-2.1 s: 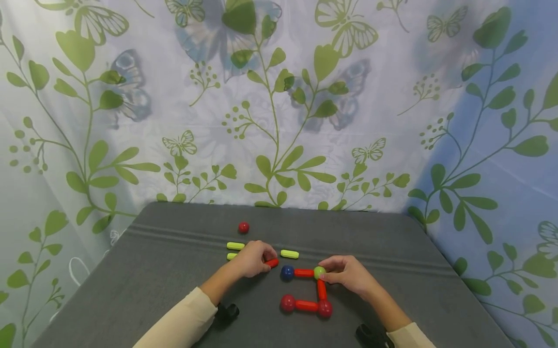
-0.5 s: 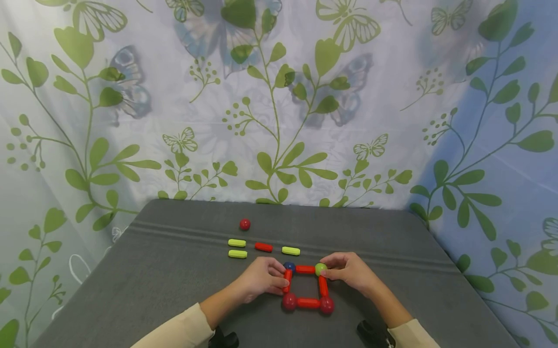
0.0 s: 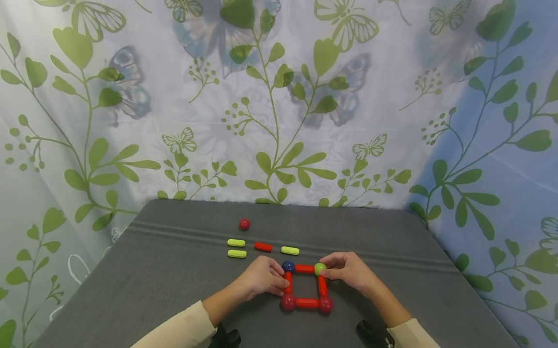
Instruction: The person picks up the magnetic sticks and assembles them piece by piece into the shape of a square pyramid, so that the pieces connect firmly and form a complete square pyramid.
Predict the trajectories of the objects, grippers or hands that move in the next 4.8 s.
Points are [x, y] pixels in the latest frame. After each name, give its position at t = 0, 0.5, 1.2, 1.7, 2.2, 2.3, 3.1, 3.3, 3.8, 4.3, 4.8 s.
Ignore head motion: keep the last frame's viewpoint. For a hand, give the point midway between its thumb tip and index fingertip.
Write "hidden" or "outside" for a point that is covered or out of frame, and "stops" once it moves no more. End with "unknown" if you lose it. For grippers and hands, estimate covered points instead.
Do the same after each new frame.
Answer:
lime green magnetic stick: [236, 253] [236, 253] [238, 254] [239, 255] [240, 254] [242, 254] [268, 266] [275, 271] [289, 285] [292, 291] [292, 291]
left hand: [290, 283] [289, 283] [253, 256] [244, 255] [245, 257] [247, 258] [273, 270] [280, 274] [294, 287] [297, 293] [292, 271]

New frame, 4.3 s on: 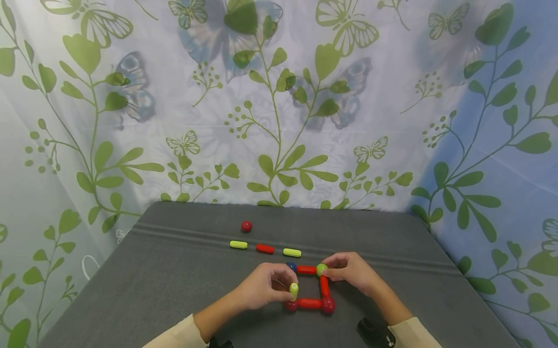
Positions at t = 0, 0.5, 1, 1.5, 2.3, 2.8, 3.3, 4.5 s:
red magnetic stick: [290, 283] [289, 282] [288, 289] [291, 297] [292, 297] [297, 298] stops
lime green magnetic stick: [294, 291] [294, 292] [295, 298] [305, 302] [308, 301] [313, 301] stops
red magnetic stick: [265, 248] [265, 248] [265, 248] [265, 248] [266, 249] [267, 249] [268, 250] [280, 257]
left hand: [299, 294] [294, 272] [290, 278] [287, 284] [276, 257] [275, 252] [273, 252] [286, 261]
right hand: [326, 270] [327, 273] [330, 303] [332, 293] [332, 290] [337, 290] stops

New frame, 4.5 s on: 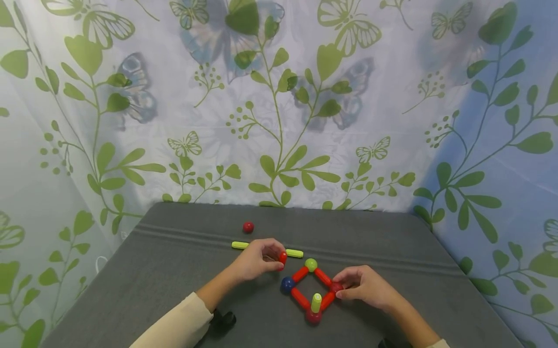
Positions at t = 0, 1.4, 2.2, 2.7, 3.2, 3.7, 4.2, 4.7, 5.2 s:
red magnetic stick: [300, 299] [300, 298] [311, 305] [323, 301] stops
lime green magnetic stick: [316, 303] [316, 302] [333, 295] [336, 282] stops
red magnetic stick: [282, 258] [289, 274] [295, 292] [309, 302] stops
left hand: [288, 262] [296, 281] [295, 307] [302, 317] [292, 276] [291, 256] [294, 253] [298, 255] [300, 256]
right hand: [340, 291] [340, 288] [332, 312] [336, 296] stops

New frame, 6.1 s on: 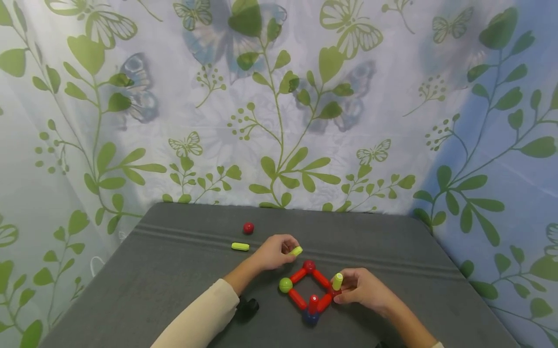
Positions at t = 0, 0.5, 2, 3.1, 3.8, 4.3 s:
magnetic base frame of red sticks and colored balls: [310, 289] [310, 289] [307, 283] [299, 273] stops
red magnetic stick: [325, 302] [325, 302] [323, 292] [312, 265] [311, 263] [310, 261]
lime green magnetic stick: [337, 281] [337, 281] [333, 270] [307, 244] [303, 241] [302, 240]
red magnetic stick: [313, 304] [313, 304] [314, 296] [324, 271] [324, 266] [324, 264]
lime green magnetic stick: [296, 251] [289, 254] [286, 273] [294, 281] [297, 281] [299, 280]
left hand: [301, 255] [295, 256] [290, 285] [294, 296] [289, 281] [266, 251]
right hand: [339, 295] [339, 295] [337, 284] [324, 283] [325, 277] [325, 276]

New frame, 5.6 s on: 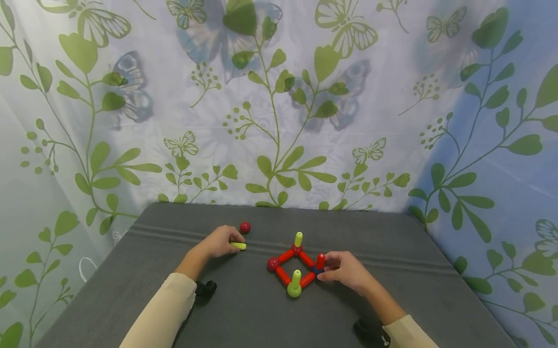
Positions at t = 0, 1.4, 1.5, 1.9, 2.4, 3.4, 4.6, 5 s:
magnetic base frame of red sticks and colored balls: [296, 269] [296, 269] [296, 269] [296, 269] [296, 269] [286, 264] stops
red magnetic stick: [307, 260] [307, 260] [307, 260] [307, 260] [307, 260] [288, 250] stops
lime green magnetic stick: [298, 239] [298, 239] [298, 239] [298, 239] [298, 239] [275, 236] stops
red magnetic stick: [320, 262] [320, 262] [320, 262] [320, 262] [320, 262] [305, 242] stops
lime green magnetic stick: [296, 278] [296, 278] [296, 278] [296, 278] [296, 278] [302, 269] stops
lime green magnetic stick: [238, 246] [261, 244] [265, 245] [275, 251] [276, 254] [270, 262] stops
left hand: [244, 248] [266, 247] [269, 247] [279, 252] [280, 257] [274, 276] stops
right hand: [322, 272] [322, 273] [321, 273] [321, 273] [321, 273] [307, 281] stops

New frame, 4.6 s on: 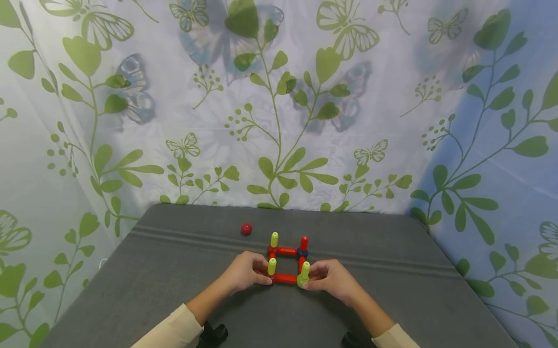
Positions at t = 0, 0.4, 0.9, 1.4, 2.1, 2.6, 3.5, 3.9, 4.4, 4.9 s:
left hand: [275, 281] [277, 277] [279, 268] [282, 267] [280, 255] [280, 242] [283, 250] [284, 250] [268, 239] [257, 229]
right hand: [308, 283] [308, 280] [305, 271] [301, 268] [307, 254] [306, 244] [301, 250] [301, 251] [309, 255] [313, 266]

